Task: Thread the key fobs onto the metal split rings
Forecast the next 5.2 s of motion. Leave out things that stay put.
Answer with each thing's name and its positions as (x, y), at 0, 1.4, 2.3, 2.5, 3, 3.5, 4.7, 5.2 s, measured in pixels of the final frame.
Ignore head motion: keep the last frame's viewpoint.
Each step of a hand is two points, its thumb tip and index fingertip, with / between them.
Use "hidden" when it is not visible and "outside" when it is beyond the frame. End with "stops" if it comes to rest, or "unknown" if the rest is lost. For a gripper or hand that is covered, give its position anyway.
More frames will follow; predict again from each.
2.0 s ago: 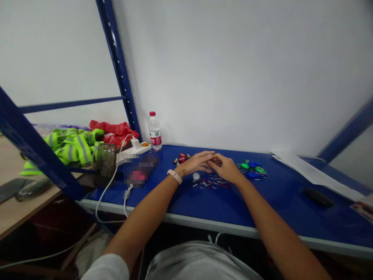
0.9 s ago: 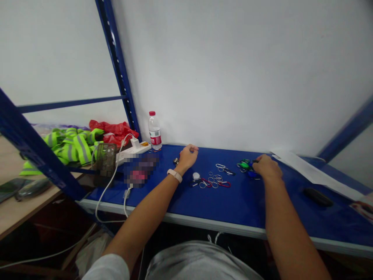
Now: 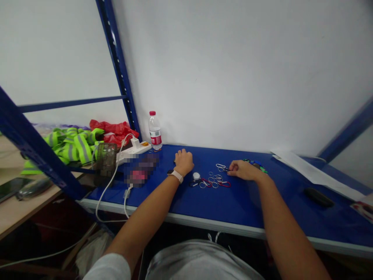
black carabiner with split ring: (229, 171) (214, 165) (212, 161) (212, 160) (210, 161) (212, 160) (210, 165) (212, 166)
left hand: (190, 161)/(190, 158) (215, 171)/(212, 168) (208, 161)/(208, 162) (208, 158)/(206, 160) (206, 157)/(206, 158) (210, 163)/(208, 164) (208, 163)/(209, 164) (207, 166)/(209, 160)
right hand: (229, 175)/(231, 172) (213, 166)/(216, 165) (214, 163)/(210, 162) (213, 162)/(209, 159) (211, 165)/(213, 164) (212, 163)/(214, 163) (212, 165)/(211, 167) (214, 164)/(214, 167)

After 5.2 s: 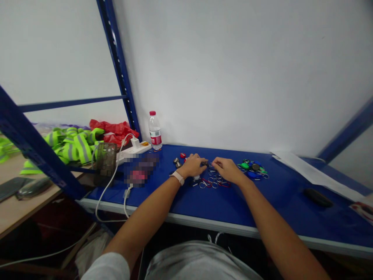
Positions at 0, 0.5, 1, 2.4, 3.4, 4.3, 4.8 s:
left hand: (206, 166)/(208, 160) (203, 166)/(208, 163) (205, 167)/(204, 161) (209, 171)/(213, 163) (209, 173)/(215, 167) (208, 163)/(208, 166) (205, 164)/(206, 165)

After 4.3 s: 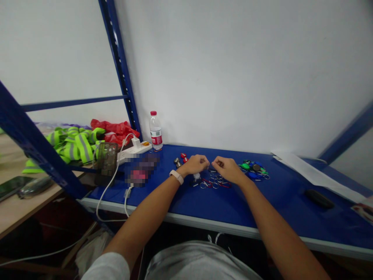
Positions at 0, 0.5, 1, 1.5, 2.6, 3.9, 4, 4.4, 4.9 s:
dark key fob: (206, 166) (205, 167) (204, 167) (203, 168) (203, 168) (201, 160) (201, 160) (203, 162) (202, 159)
left hand: (209, 164)/(208, 166) (205, 164)/(206, 166) (204, 164)/(206, 164) (203, 163)/(206, 162) (199, 161)/(203, 160) (205, 165)/(204, 159) (204, 166)/(205, 159) (205, 167)/(208, 163) (208, 162)/(208, 162)
right hand: (213, 163)/(214, 168) (213, 164)/(214, 168) (213, 164)/(214, 168) (214, 164)/(214, 168) (217, 165)/(212, 167) (215, 171)/(216, 170) (215, 171)/(216, 170) (217, 165)/(213, 163) (218, 160)/(214, 160)

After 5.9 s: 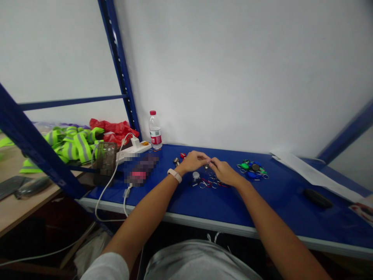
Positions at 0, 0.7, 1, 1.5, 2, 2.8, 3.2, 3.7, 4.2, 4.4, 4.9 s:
dark key fob: (206, 165) (207, 164) (208, 164) (207, 161) (204, 161) (203, 161) (203, 162) (203, 160) (201, 158) (201, 158) (211, 165)
black carabiner with split ring: (210, 161) (211, 160) (211, 160) (213, 157) (219, 164) (220, 168) (219, 164) (213, 160) (211, 160) (211, 159) (214, 158)
right hand: (210, 164)/(209, 166) (210, 163)/(212, 167) (211, 162)/(212, 167) (213, 158)/(214, 164) (215, 164)/(215, 167) (220, 170)/(221, 172) (219, 164)/(216, 163) (215, 162)/(214, 163) (213, 162)/(213, 162) (212, 161)/(213, 160) (213, 157)/(215, 157)

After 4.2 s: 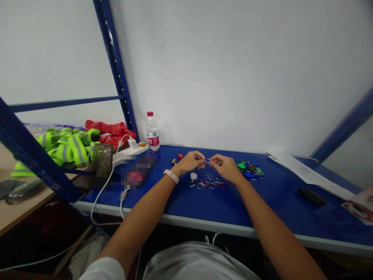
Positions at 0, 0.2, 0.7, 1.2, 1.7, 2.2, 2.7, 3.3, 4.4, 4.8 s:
dark key fob: (199, 159) (199, 159) (209, 165) (206, 164) (209, 165) (215, 165) (214, 163) (217, 161) (218, 160) (221, 161)
black carabiner with split ring: (209, 160) (208, 159) (211, 158) (209, 157) (210, 157) (211, 158) (207, 160) (212, 161) (214, 161) (217, 160)
left hand: (207, 161)/(205, 159) (209, 162)/(206, 161) (210, 159)/(209, 159) (209, 157)/(209, 158) (209, 156)/(208, 160) (209, 159)/(208, 160) (203, 163)/(205, 163) (210, 164)/(207, 166) (205, 153)/(199, 161) (203, 151)/(203, 153)

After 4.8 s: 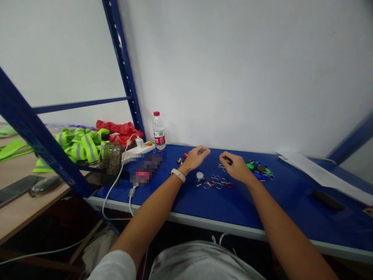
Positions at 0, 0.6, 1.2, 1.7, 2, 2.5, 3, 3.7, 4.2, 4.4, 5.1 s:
dark key fob: (228, 160) (231, 159) (234, 155) (234, 156) (231, 159) hidden hidden hidden hidden hidden hidden
black carabiner with split ring: (224, 159) (228, 156) (230, 152) (228, 156) (234, 169) hidden hidden hidden hidden hidden hidden
red key fob: (186, 156) (186, 156) (186, 156) (186, 156) (186, 156) (186, 156) (186, 156) (186, 156) (186, 156) (196, 161) (199, 158)
silver carabiner with split ring: (222, 166) (222, 166) (222, 166) (222, 166) (222, 166) (222, 166) (222, 166) (222, 166) (222, 166) (222, 166) (217, 175)
left hand: (210, 151)/(210, 152) (209, 151)/(209, 156) (209, 151)/(209, 156) (211, 153)/(209, 157) (210, 155)/(209, 157) (206, 153)/(206, 154) (196, 147)/(197, 149) (187, 144)/(188, 152) unknown
right hand: (221, 159)/(220, 162) (225, 157)/(224, 160) (226, 154)/(229, 143) (226, 151)/(228, 144) (228, 151)/(226, 150) (250, 157)/(252, 153) (257, 160)/(260, 157) (231, 162)/(229, 162) (230, 164)/(228, 165) (229, 166)/(226, 167) (218, 178)/(218, 177)

